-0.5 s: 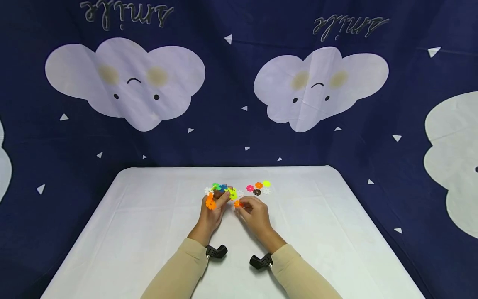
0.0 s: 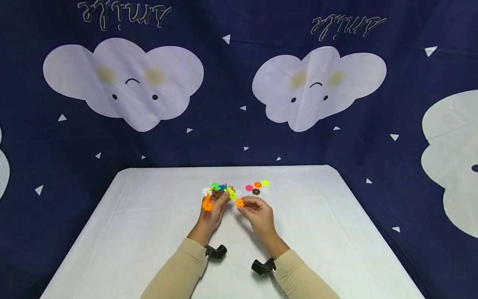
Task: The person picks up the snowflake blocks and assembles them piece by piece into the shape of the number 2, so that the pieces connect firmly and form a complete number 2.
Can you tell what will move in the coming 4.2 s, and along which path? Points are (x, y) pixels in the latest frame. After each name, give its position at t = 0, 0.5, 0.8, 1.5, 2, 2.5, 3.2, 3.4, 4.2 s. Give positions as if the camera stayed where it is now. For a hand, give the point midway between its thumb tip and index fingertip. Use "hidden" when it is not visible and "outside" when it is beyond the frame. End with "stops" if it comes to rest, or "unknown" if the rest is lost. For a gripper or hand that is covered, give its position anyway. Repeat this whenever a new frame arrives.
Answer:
multicolored snowflake block chain: (219, 190) (220, 191) (221, 192) (223, 192) (222, 193) (223, 191) (212, 187) stops
orange snowflake block: (240, 203) (239, 203) (239, 202) (241, 201) (241, 200) (242, 200) (229, 191) stops
left hand: (227, 189) (229, 189) (230, 190) (232, 191) (234, 190) (238, 191) (223, 184) stops
right hand: (241, 206) (240, 206) (239, 204) (242, 202) (243, 202) (243, 202) (235, 212) (232, 208) (233, 196)

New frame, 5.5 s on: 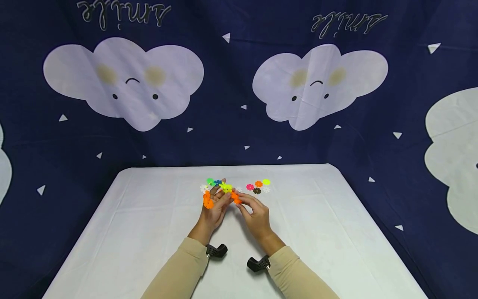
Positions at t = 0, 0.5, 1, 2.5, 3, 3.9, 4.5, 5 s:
brown snowflake block: (257, 190) (257, 190) (257, 190) (257, 190) (257, 190) (251, 196) (244, 205) (243, 205)
right hand: (238, 202) (238, 203) (238, 203) (251, 198) (263, 194) (252, 198) (246, 209) (244, 209)

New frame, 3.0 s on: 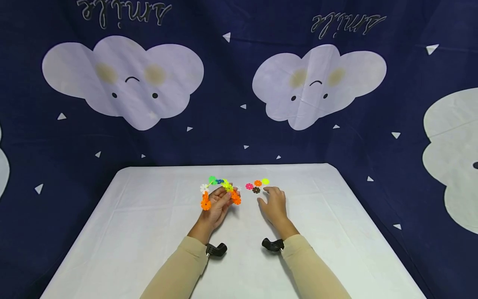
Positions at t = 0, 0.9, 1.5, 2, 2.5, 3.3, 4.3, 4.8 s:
brown snowflake block: (256, 189) (250, 195) (244, 204) (243, 205) (244, 203) stops
left hand: (232, 189) (233, 192) (232, 190) (230, 193) (235, 192) (242, 196) (238, 194) (238, 195)
right hand: (262, 193) (251, 197) (246, 208) (244, 208) (246, 207) (246, 206) (263, 197) (264, 187)

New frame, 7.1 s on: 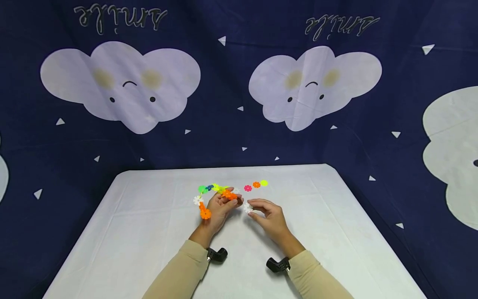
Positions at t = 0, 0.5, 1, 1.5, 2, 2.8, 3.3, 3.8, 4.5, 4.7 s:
multicolored snowflake block chain: (210, 190) (212, 190) (214, 189) (213, 188) (215, 187) (211, 182) stops
white snowflake block: (248, 208) (246, 209) (245, 211) (244, 211) (242, 213) (239, 202) stops
yellow snowflake block: (264, 183) (264, 183) (264, 183) (264, 183) (264, 183) (264, 183) (264, 183) (264, 186) (265, 192) (262, 195)
right hand: (251, 210) (249, 211) (247, 213) (246, 215) (245, 216) (256, 202) (266, 186) (261, 182) (264, 191) (263, 195)

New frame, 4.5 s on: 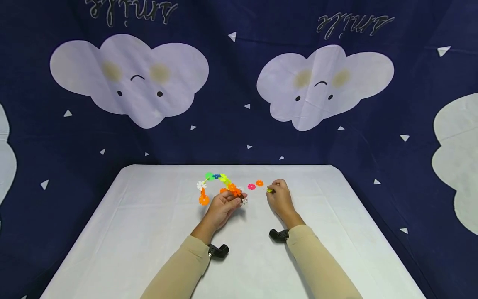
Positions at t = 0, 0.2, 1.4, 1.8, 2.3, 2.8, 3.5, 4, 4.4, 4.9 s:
multicolored snowflake block chain: (217, 179) (218, 178) (218, 182) (216, 183) (217, 182) (219, 180) (221, 179) (231, 177) (237, 175) (242, 173)
orange snowflake block: (232, 188) (232, 188) (230, 189) (230, 190) (230, 189) (232, 187) (233, 186) (238, 186) (243, 184) (247, 184)
orange snowflake block: (238, 192) (237, 192) (236, 192) (235, 193) (236, 193) (238, 190) (238, 192) (241, 192) (246, 191) (249, 191)
yellow snowflake block: (270, 191) (267, 194) (250, 208) (250, 207) (250, 207) (250, 207) (250, 208) (250, 212) (253, 212) (254, 211)
left hand: (241, 197) (241, 197) (242, 196) (241, 196) (242, 196) (245, 200) (247, 198) (247, 199) (252, 204) (254, 206)
right hand: (268, 190) (267, 194) (252, 210) (253, 209) (252, 210) (252, 210) (251, 213) stops

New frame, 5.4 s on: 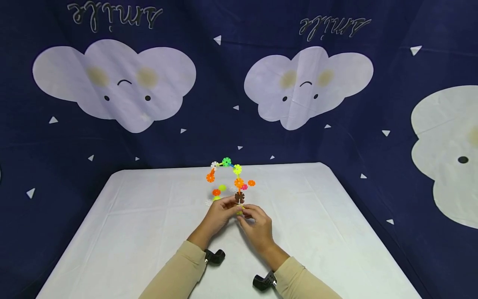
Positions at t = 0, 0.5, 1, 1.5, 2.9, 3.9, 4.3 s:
multicolored snowflake block chain: (235, 172) (229, 171) (221, 168) (212, 164) (217, 168) (225, 173) (227, 173)
orange snowflake block: (239, 183) (232, 180) (224, 178) (216, 173) (221, 178) (227, 183) (228, 182)
orange snowflake block: (240, 189) (231, 187) (224, 184) (216, 180) (221, 185) (226, 189) (228, 189)
brown snowflake block: (240, 197) (231, 193) (224, 191) (217, 187) (221, 191) (226, 196) (227, 196)
white snowflake block: (240, 203) (231, 201) (224, 198) (217, 193) (221, 197) (225, 201) (226, 201)
yellow snowflake block: (240, 213) (231, 209) (224, 206) (218, 201) (223, 204) stops
white snowflake block: hidden hidden (233, 189) (233, 189) (233, 196) (230, 202) (232, 202)
left hand: (243, 204) (233, 202) (227, 199) (219, 193) (224, 198) (227, 202) (226, 201)
right hand: (241, 214) (241, 215) (239, 214) (233, 204) (234, 197) (233, 204) (233, 203)

